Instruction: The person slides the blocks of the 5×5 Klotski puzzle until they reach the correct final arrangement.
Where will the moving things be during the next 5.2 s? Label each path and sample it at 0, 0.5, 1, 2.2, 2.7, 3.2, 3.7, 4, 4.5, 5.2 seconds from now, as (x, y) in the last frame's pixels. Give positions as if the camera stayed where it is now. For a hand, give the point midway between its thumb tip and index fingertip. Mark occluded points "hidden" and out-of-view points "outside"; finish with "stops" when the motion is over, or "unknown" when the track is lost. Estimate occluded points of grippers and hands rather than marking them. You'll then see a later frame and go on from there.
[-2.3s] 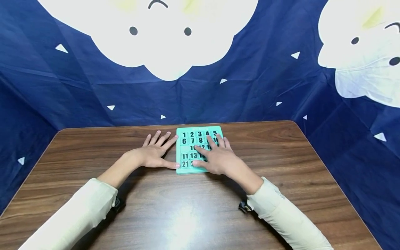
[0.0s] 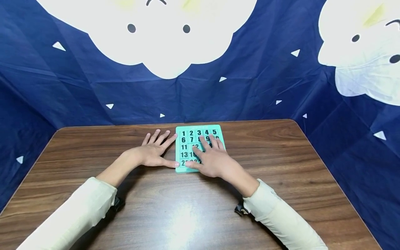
mint tile number 12: (196, 147) (193, 147) (193, 147) (193, 147) (193, 147) (190, 147) (184, 147) stops
mint tile number 13: (184, 155) (184, 155) (184, 155) (194, 154) (193, 155) (193, 155) (193, 154) (193, 151) (193, 147) (193, 147)
mint tile number 16: (193, 154) (193, 154) hidden (202, 153) (202, 153) (202, 153) (202, 153) (200, 154) (197, 154) (193, 154)
right hand: (183, 155) (191, 158) unknown

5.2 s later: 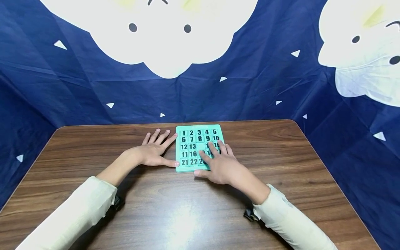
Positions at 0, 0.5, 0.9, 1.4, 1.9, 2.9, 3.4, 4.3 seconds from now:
mint tile number 12: (184, 147) (184, 147) (184, 147) (193, 147) stops

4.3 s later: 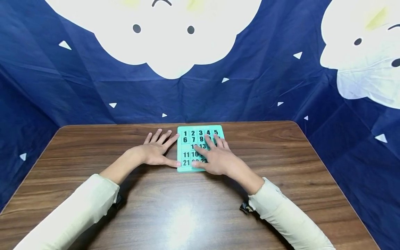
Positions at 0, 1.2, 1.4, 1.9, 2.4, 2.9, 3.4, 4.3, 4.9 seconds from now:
mint tile number 12: (194, 147) (186, 147) stops
mint tile number 19: (204, 154) (204, 154) (204, 154) (204, 154) (204, 154) (212, 153) hidden hidden hidden
mint tile number 18: (210, 146) (210, 146) (210, 146) (202, 146) (202, 146) (202, 146) (203, 147) hidden hidden
right hand: (186, 155) (194, 152) (200, 152) (199, 157) (201, 153) (203, 158) (194, 154) (188, 154) (179, 153)

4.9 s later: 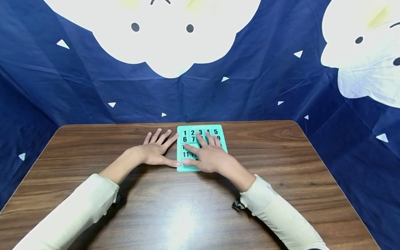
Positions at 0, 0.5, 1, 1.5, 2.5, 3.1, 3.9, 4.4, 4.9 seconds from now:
mint tile number 11: (186, 155) (186, 155) (186, 147) stops
mint tile number 12: (186, 147) (195, 146) stops
right hand: (179, 153) (186, 157) (178, 156) (203, 161) unknown

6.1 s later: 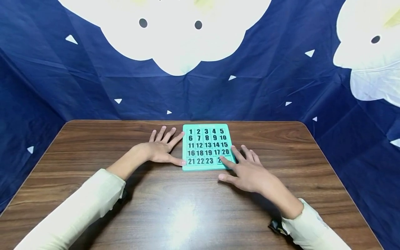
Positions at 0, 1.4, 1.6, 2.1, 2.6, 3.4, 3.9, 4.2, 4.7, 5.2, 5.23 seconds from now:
mint tile number 19: (209, 153) (209, 153) (209, 153) (209, 153) (209, 153) (207, 153) (200, 153) stops
mint tile number 18: (200, 153) (200, 153) (200, 153) (200, 153) (201, 161) stops
mint tile number 17: (217, 152) (217, 152) (217, 152) (217, 152) (217, 152) (218, 153) (220, 154) (215, 154) (209, 155) stops
mint tile number 23: (209, 160) (209, 160) (209, 160) (209, 160) (209, 160) (209, 160) (209, 160) (215, 161) (219, 161) (217, 152) (217, 152)
mint tile number 22: (201, 161) (208, 162) (211, 162) (215, 162) stops
right hand: (214, 166) (201, 170) (206, 169) (194, 162) (199, 164) (197, 159) (204, 156) (203, 159) (209, 167) (204, 162) (202, 164)

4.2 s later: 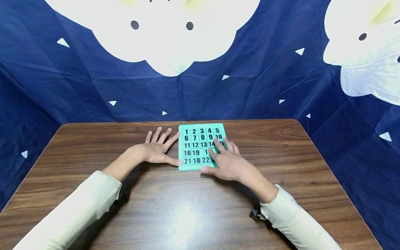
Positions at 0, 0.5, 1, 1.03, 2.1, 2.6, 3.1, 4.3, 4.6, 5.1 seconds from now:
mint tile number 19: (196, 153) (196, 153) (196, 153) (196, 153) (196, 153) (196, 153) (196, 160) (196, 160) (196, 160) (205, 159)
mint tile number 18: (196, 160) (196, 160) (196, 160) (196, 160) (204, 160) (205, 160) (205, 160) (205, 156) (204, 152) (204, 152)
mint tile number 17: (208, 152) (199, 152) stops
mint tile number 23: (214, 159) (214, 160) (213, 151) stops
right hand: (199, 159) (205, 166) (200, 162) (198, 163) (198, 170) (189, 160) (193, 168) (198, 168) (194, 163) (197, 168)

